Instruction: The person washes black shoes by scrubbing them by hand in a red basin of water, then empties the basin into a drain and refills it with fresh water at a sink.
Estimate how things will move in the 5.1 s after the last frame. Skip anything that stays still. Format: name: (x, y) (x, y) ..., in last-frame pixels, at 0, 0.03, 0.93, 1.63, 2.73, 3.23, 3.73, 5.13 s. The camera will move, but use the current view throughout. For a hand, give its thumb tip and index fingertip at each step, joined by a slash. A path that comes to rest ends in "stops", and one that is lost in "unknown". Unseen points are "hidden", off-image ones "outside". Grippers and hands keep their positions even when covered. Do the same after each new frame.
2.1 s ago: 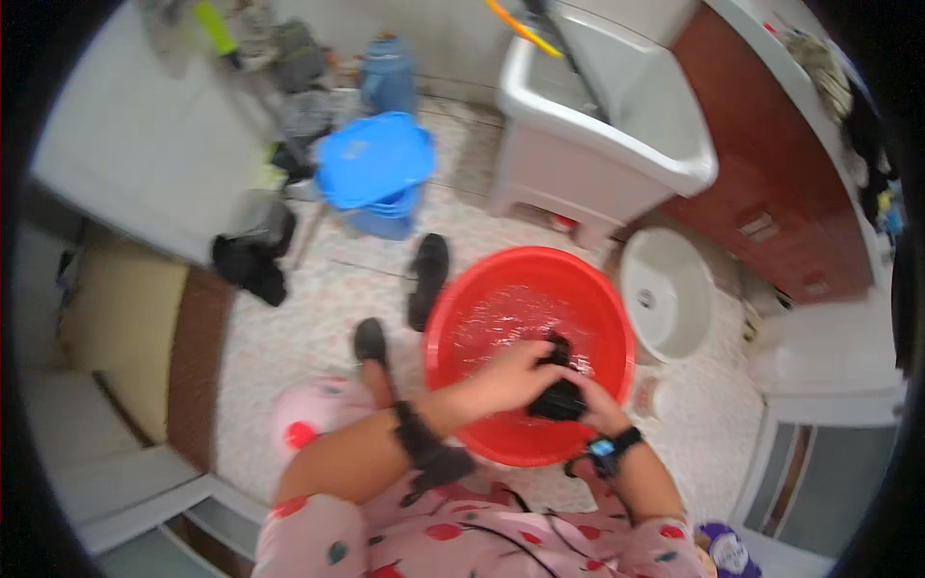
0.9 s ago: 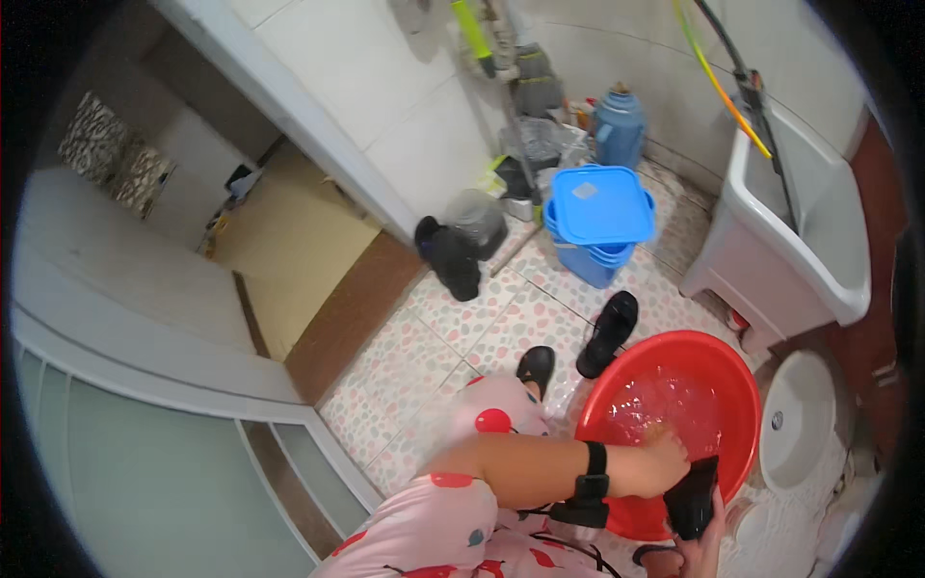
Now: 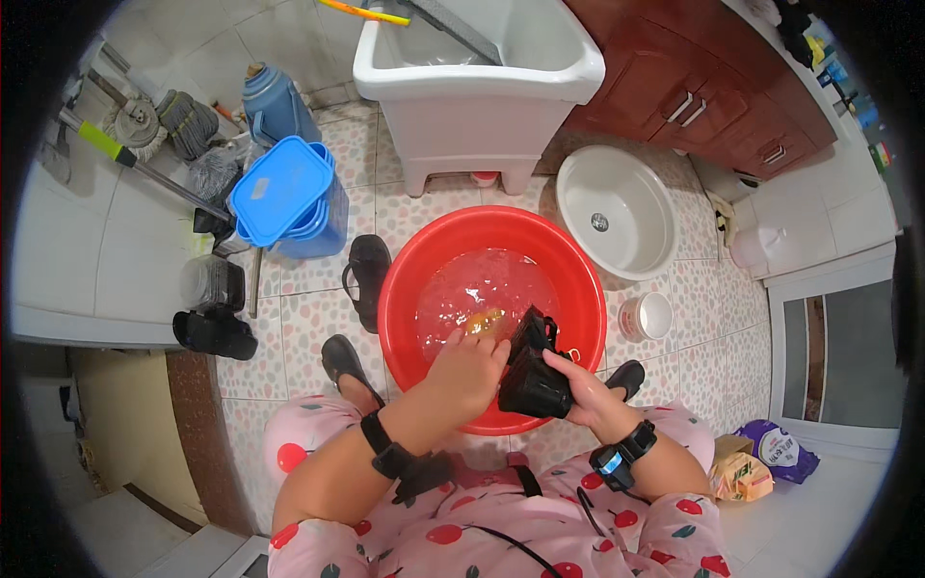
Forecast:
black heeled sandal: (533, 366) (534, 366) (530, 371) (531, 370) (537, 367) (535, 336) (528, 317) (525, 321)
left hand: (493, 385)/(503, 342) (493, 386)/(503, 342) (484, 389)/(494, 346) (490, 388)/(498, 350) (515, 381)/(510, 349) (533, 412)/(499, 344) (503, 367)/(475, 322) (465, 352)/(467, 326)
right hand: (547, 352)/(522, 361) (546, 352)/(522, 360) (540, 356)/(517, 364) (539, 358)/(519, 366) (545, 354)/(525, 361) (521, 343)/(519, 337) (509, 349)/(523, 323) (551, 332)/(533, 331)

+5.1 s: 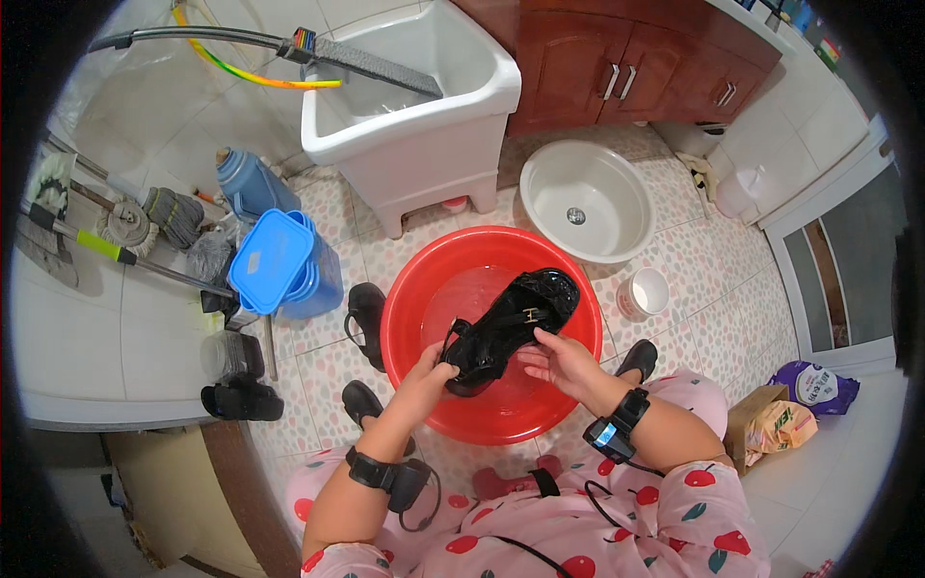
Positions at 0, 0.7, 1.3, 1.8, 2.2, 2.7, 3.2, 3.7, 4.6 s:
black heeled sandal: (509, 328) (513, 336) (497, 361) (497, 360) (509, 343) (505, 327) (506, 333) (510, 334) (269, 348)
left hand: (455, 369)/(456, 345) (450, 358)/(447, 328) (475, 373)/(465, 370) (475, 356)/(471, 350) (494, 349)/(485, 327) (495, 357)/(471, 311) (489, 360)/(479, 317) (491, 349)/(480, 314) (248, 345)/(255, 341)
right hand: (536, 332)/(523, 336) (539, 335)/(535, 329) (516, 360)/(520, 352) (517, 364)/(520, 347) (526, 364)/(530, 329) (526, 355)/(526, 313) (520, 361)/(524, 322) (530, 359)/(532, 320) (550, 357)/(548, 336)

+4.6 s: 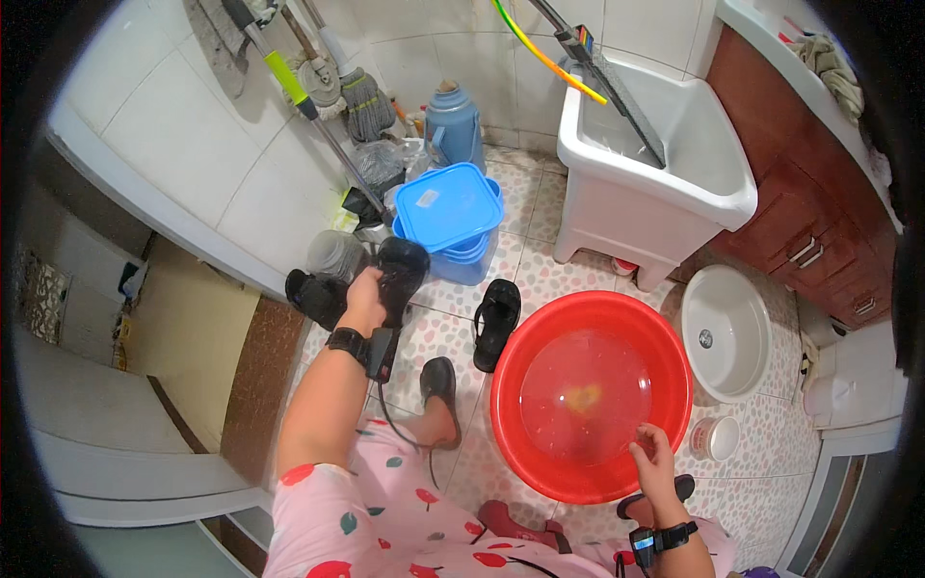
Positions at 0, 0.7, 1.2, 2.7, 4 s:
black heeled sandal: (494, 324) (494, 324) (494, 324) (476, 329) (574, 390)
left hand: (378, 269)/(386, 270) (377, 281)/(381, 286) (386, 276)/(382, 279) (451, 340)/(453, 338) (554, 402)/(556, 389)
right hand: (632, 449)/(642, 431) (641, 467)/(643, 460) (640, 471)/(641, 467) (625, 469)/(625, 465) (600, 463)/(605, 447)

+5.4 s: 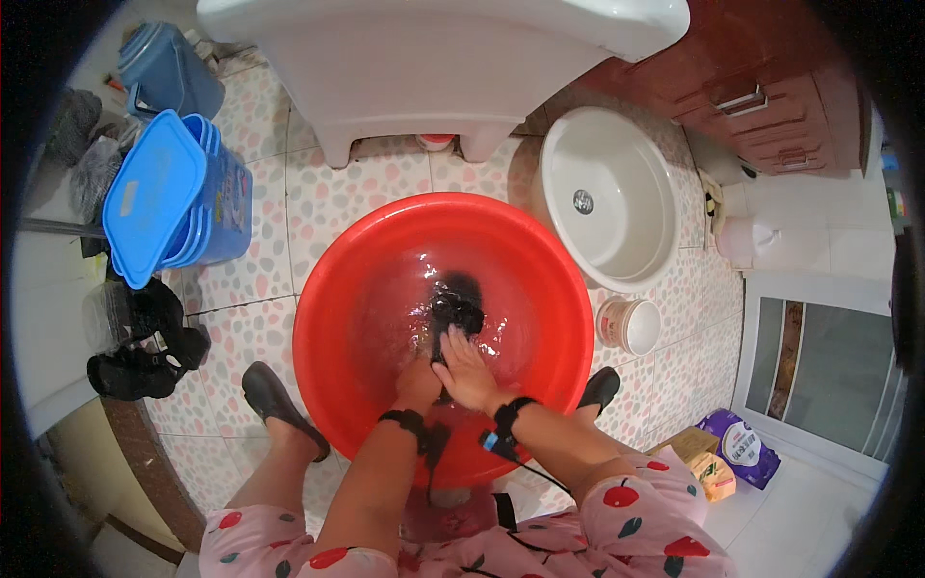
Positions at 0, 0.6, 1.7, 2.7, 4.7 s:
left hand: (439, 363)/(425, 338) (454, 367)/(426, 342) (455, 361)/(441, 347) (461, 361)/(434, 333) (443, 381)/(428, 384)
right hand: (436, 367)/(448, 336) (427, 326)/(449, 296) (435, 330)/(454, 321) (448, 316)/(459, 302) (452, 363)/(453, 331)

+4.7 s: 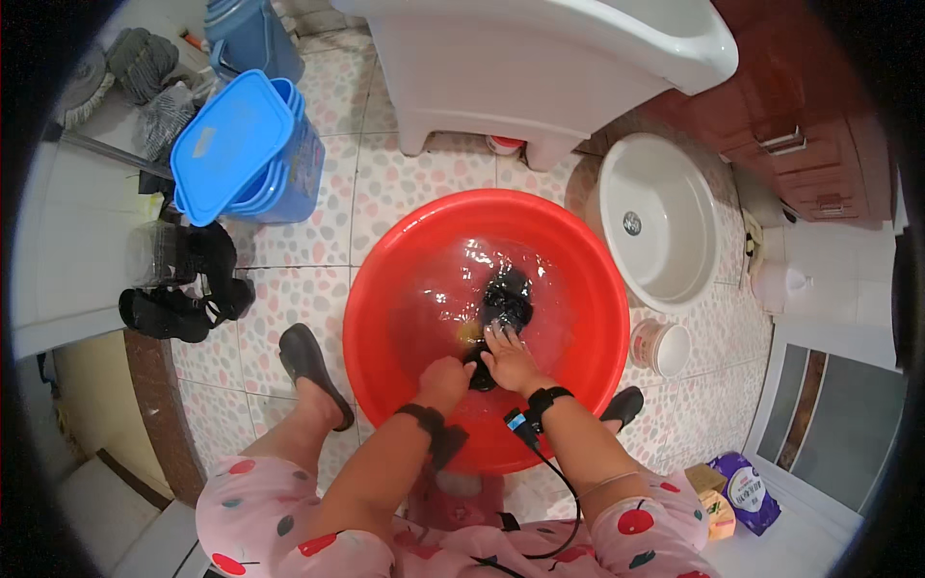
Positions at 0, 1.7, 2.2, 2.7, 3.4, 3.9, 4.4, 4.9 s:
black heeled sandal: (499, 324) (503, 315) (513, 326) (506, 326) (503, 325) (510, 326) (505, 336) (480, 357)
left hand: (472, 372)/(456, 374) (503, 360)/(483, 341) (497, 360)/(488, 333) (504, 380)/(489, 343) (491, 373)/(482, 351) (501, 369)/(491, 346) (512, 395)/(497, 357) (465, 310)/(481, 314)
right hand: (484, 356)/(489, 327) (498, 366)/(496, 325) (502, 363)/(514, 328) (517, 357)/(503, 325) (502, 384)/(511, 360) (502, 378)/(516, 347) (504, 351)/(498, 357) (482, 388)/(487, 363)

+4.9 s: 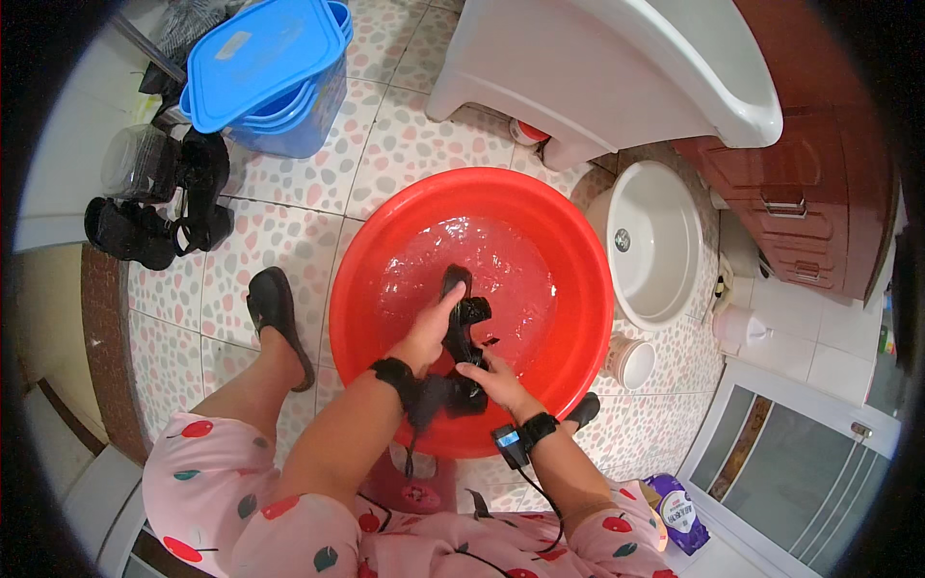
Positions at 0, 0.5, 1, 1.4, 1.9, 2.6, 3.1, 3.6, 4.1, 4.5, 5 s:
black heeled sandal: (461, 337) (472, 345) (476, 304) (465, 284) (490, 291) (489, 295) (499, 309) (493, 313) (490, 310) (492, 314) (506, 315)
left hand: (458, 286)/(469, 295) (452, 284)/(454, 282) (437, 313)/(428, 318) (455, 311)/(452, 322) (459, 318)/(453, 312) (416, 311)/(427, 321) (445, 307)/(462, 322) (464, 317)/(469, 345) (465, 323)/(474, 341) (464, 324)/(475, 349) (460, 306)/(481, 315)
right hand: (459, 368)/(464, 345) (466, 375)/(487, 337) (474, 345)/(507, 312) (463, 312)/(492, 289) (483, 293)/(470, 294) (474, 305)/(472, 305) (497, 312)/(483, 317) (485, 321)/(479, 324) (477, 325)/(478, 317) (489, 321)/(481, 322) (507, 309)/(487, 314)

